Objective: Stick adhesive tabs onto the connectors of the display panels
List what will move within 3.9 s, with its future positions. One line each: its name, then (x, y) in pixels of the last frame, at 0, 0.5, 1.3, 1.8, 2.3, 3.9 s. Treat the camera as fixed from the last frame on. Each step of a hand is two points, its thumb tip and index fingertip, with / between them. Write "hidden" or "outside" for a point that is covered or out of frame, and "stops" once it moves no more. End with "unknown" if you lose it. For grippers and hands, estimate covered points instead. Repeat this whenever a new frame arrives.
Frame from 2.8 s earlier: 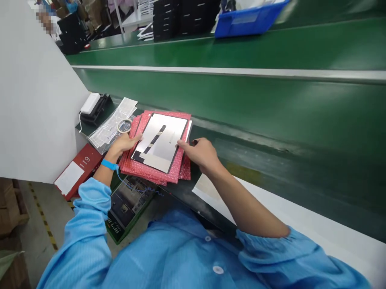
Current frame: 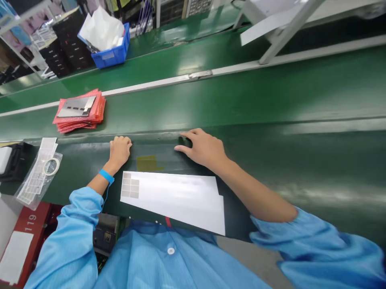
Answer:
empty clear film strip: (156, 148) (157, 138) hidden hidden hidden hidden
black tweezers: (187, 142) (181, 135) hidden hidden hidden (204, 144)
left hand: (135, 146)/(132, 141) (148, 136)/(145, 130) (309, 236)/(364, 220) (295, 228)/(382, 232) (311, 237)/(384, 236) (90, 172)/(86, 170)
right hand: (177, 146)/(180, 137) (171, 138)/(177, 129) unknown

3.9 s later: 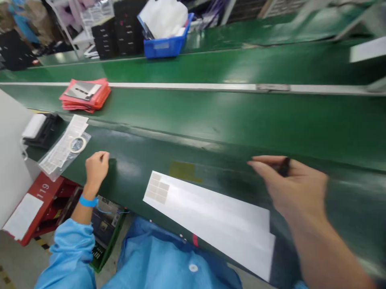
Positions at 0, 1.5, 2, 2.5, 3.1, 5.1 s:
white sheet with grey adhesive tabs: (205, 214) (205, 214) (205, 214) (205, 214) (199, 195) (215, 198)
left hand: (117, 156)/(112, 154) (211, 215)/(242, 202) (245, 235)/(355, 259) (261, 247)/(311, 246) (189, 207)/(192, 204) unknown

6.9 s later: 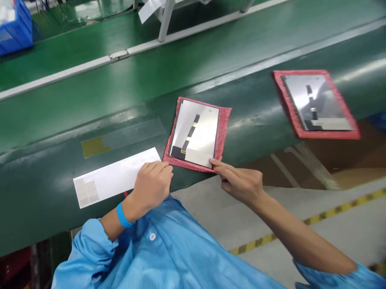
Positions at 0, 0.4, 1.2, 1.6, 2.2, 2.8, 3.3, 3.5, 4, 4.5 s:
display panel on red bubble sleeve: (197, 135) (198, 135) (201, 122) stops
black tweezers: hidden (243, 176) (120, 145) (125, 136) (124, 136) (221, 132) (213, 130) (214, 130) stops
yellow adhesive tab: hidden hidden hidden (115, 153) (113, 154) (196, 145) (187, 144) stops
left hand: (170, 175)/(171, 173) (177, 188)/(174, 177) (111, 160)/(112, 159) (108, 155)/(110, 149) (105, 153)/(110, 149) (113, 151)/(117, 143) (174, 154)/(178, 145) (175, 153)/(180, 144) (175, 154)/(181, 144) (177, 153)/(186, 143)
right hand: (226, 175)/(210, 172) (213, 173)/(202, 174) (108, 149)/(116, 147) (115, 143)/(119, 141) (117, 143)/(117, 141) (203, 132)/(217, 134) (201, 133)/(207, 132) (200, 133)/(206, 131) (198, 131)/(205, 133) (196, 128)/(205, 131)

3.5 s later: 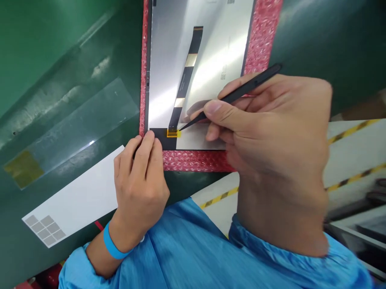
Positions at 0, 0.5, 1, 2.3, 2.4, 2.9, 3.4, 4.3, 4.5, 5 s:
black tweezers: (230, 97) (233, 93) (233, 92) (76, 218) (54, 226) (51, 218) (39, 235) (211, 89) (206, 89) (201, 89)
grey adhesive tab: hidden hidden hidden hidden (60, 233) (60, 233) (48, 253) (176, 140) (173, 140) (170, 140)
left hand: (154, 159)/(160, 142) (154, 159)/(162, 140) (157, 156)/(170, 135) (68, 243)/(58, 232) (70, 236)/(55, 227) (79, 229)/(60, 219) (80, 227)/(59, 218) (157, 159)/(154, 142) (157, 158)/(156, 141) (158, 157)/(158, 141)
right hand: (198, 106)/(211, 106) (193, 104)/(209, 109) (188, 100)/(208, 107) (61, 227)/(64, 224) (51, 232)/(53, 232) (50, 223)/(51, 223) (33, 241)/(43, 234) (179, 100)/(198, 93) (176, 103)/(191, 96) (170, 100)/(189, 97)

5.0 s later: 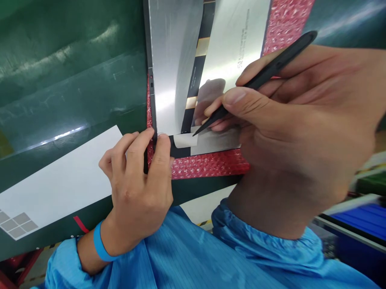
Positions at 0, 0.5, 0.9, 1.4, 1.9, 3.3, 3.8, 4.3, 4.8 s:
display panel on red bubble sleeve: (206, 60) (206, 60) (206, 60) (206, 60) (206, 60) outside outside stops
black tweezers: (255, 83) (257, 84) (261, 82) (304, 74) (300, 75) (135, 143) outside outside outside
grey adhesive tab: (185, 140) (186, 139) (188, 139) (195, 137) (195, 137) outside outside stops
left hand: (161, 157)/(167, 139) (166, 161)/(183, 144) (165, 160)/(179, 142) (168, 160)/(179, 142) (168, 165)/(166, 137) outside (10, 169)/(8, 151) (32, 162)/(26, 144) (33, 161)/(26, 142)
right hand: (204, 89)/(230, 92) (205, 92)/(231, 90) (211, 85)/(231, 92) (242, 87)/(275, 85) (250, 84)/(281, 82) (111, 87)/(123, 120) outside outside outside/(1, 131)

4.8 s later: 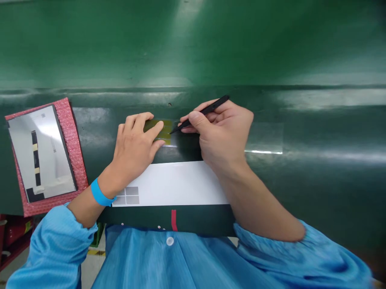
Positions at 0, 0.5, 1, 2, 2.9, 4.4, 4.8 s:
black tweezers: (200, 114) (308, 101) (283, 94) (350, 77) outside hidden hidden
yellow adhesive tab: (165, 134) (249, 119) (247, 111) (317, 75) outside hidden hidden
left hand: (158, 141)/(161, 126) (152, 135)/(153, 123) (163, 177)/(178, 159) outside outside (346, 200)/outside (352, 209)/outside
right hand: (183, 110)/(191, 114) (302, 84)/(298, 98) (288, 78)/(268, 83) outside/(346, 56) outside unknown

